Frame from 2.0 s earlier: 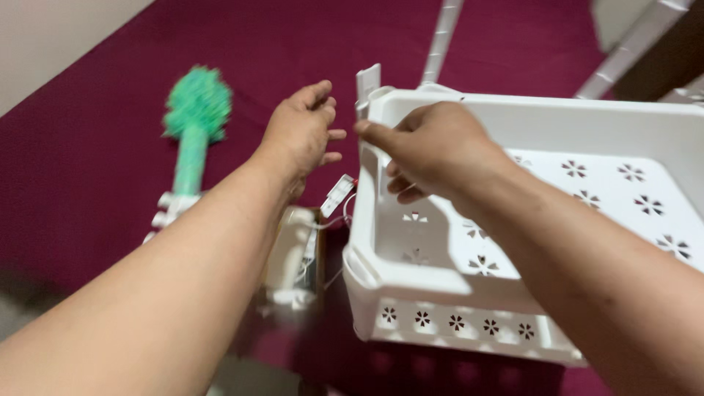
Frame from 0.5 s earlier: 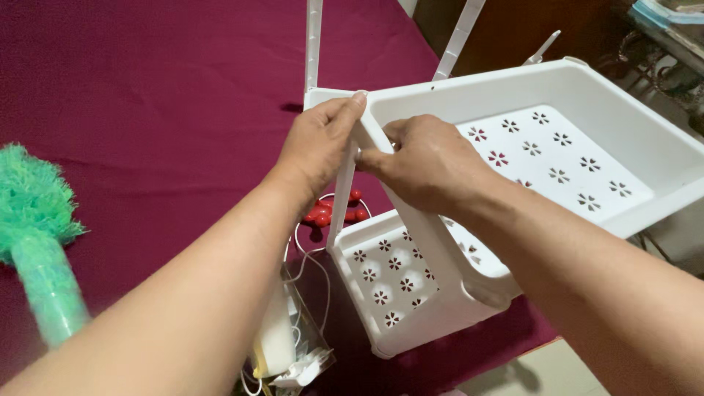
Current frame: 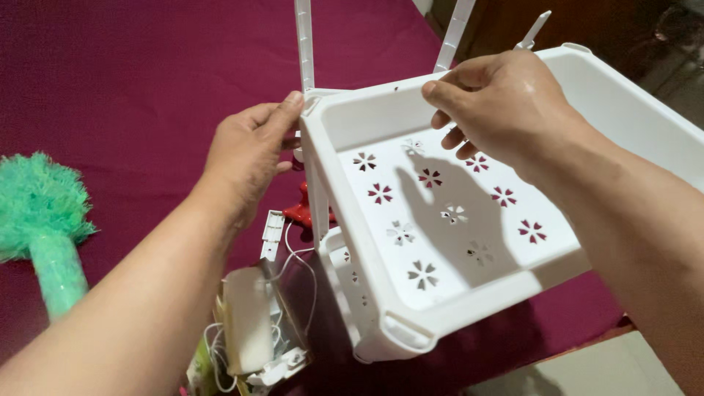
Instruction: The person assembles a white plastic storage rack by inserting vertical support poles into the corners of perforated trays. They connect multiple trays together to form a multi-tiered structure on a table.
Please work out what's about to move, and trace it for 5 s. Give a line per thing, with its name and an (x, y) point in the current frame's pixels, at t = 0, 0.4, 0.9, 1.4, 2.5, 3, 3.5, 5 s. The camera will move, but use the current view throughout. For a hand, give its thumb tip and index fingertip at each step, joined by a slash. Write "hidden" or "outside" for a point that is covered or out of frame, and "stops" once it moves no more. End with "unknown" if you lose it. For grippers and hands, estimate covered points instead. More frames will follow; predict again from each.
white perforated plastic tray: (468, 192) (433, 188) (433, 166) (448, 163) (524, 171) (636, 131) stops
white plastic support pole: hidden (585, 230) (585, 230) (585, 230) (585, 230) (521, 244) (511, 264) (533, 322)
left hand: (298, 94)/(308, 116) (207, 79)/(205, 85) (603, 231)/(520, 182) (601, 219)/(515, 217) outside (573, 265)/(536, 255) (591, 264)/(551, 262) (562, 268)/(530, 295)
right hand: (429, 85)/(431, 98) (621, 33)/(608, 33) (639, 125)/(625, 124) (645, 133)/(634, 145) outside/(668, 102) outside/(670, 165) (671, 171)/(643, 180) (585, 83)/(571, 96)

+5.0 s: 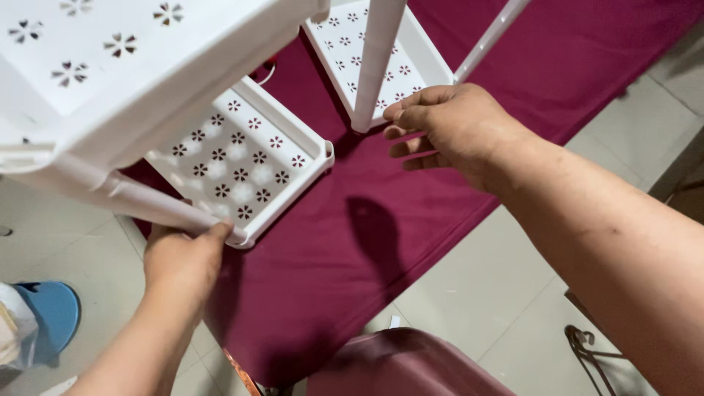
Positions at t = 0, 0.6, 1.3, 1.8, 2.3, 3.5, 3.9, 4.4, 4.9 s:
white plastic support pole: (395, 322) (395, 322) (395, 322) (395, 322) (395, 322) (395, 322) (483, 160) (425, 138) (387, 98)
white plastic support pole: (148, 204) (191, 222) (174, 202) (194, 194) (203, 177) (171, 199) (187, 218) (157, 204) (206, 179)
left hand: (229, 222)/(193, 208) (245, 230)/(208, 223) (227, 204)/(158, 197) (223, 202)/(189, 188) (227, 198)/(188, 184) (252, 202)/(222, 199) (267, 204)/(225, 204) (229, 189)/(157, 188) (204, 182)/(129, 156)
right hand: (399, 112)/(390, 118) (374, 75)/(366, 84) (367, 51)/(361, 61) (359, 57)/(375, 18) (341, 55)/(364, 29) (395, 94)/(398, 95) (482, 168)/(481, 135) (413, 153)/(418, 136) (371, 76)/(348, 55)

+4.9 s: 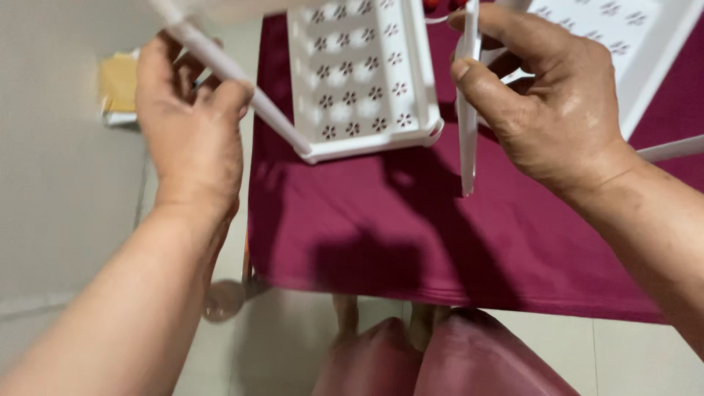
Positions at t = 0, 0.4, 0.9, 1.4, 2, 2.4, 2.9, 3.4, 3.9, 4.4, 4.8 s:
white perforated plastic tray: (236, 9) (236, 9) outside outside outside outside outside outside outside outside outside
white plastic support pole: (469, 105) (462, 85) (442, 111) (475, 156) (473, 96) (461, 68) (422, 53) outside (456, 41) (445, 31) (455, 53)
white plastic support pole: (240, 82) (256, 121) stops
left hand: (242, 85)/(194, 25) (155, 50)/outside outside outside outside outside outside outside outside outside (419, 146)/(452, 108)
right hand: (462, 67)/(457, 27) (488, 47)/(481, 18) (444, 51)/(456, 46) (428, 83)/(439, 98) (415, 67)/(425, 64) (424, 48)/(424, 29) (394, 14)/outside (427, 170)/(443, 134) (438, 159)/(460, 148) (433, 159)/(446, 140) (432, 155)/(446, 118)

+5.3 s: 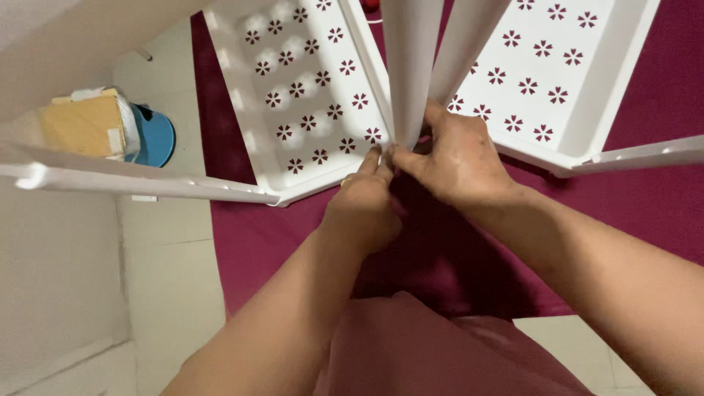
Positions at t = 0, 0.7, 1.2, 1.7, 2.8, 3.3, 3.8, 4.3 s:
white perforated plastic tray: (77, 38) (77, 38) (77, 38) (77, 38) outside outside outside outside
white plastic support pole: (410, 61) (436, 52) (443, 75) (469, 62) (144, 28) (144, 28) (144, 28) hidden
white plastic support pole: (148, 185) (148, 185) (148, 185) (148, 185) (26, 234) (8, 240) (47, 235) (54, 237)
left hand: (386, 214)/(390, 151) (400, 221)/(396, 167) (399, 226)/(394, 173) (323, 234)/(314, 228) outside outside outside outside
right hand: (395, 151)/(409, 123) (399, 160)/(411, 133) (396, 155)/(414, 129) (400, 129)/(417, 122) outside/(123, 15) outside/(94, 4) outside/(102, 24) outside/(58, 17)

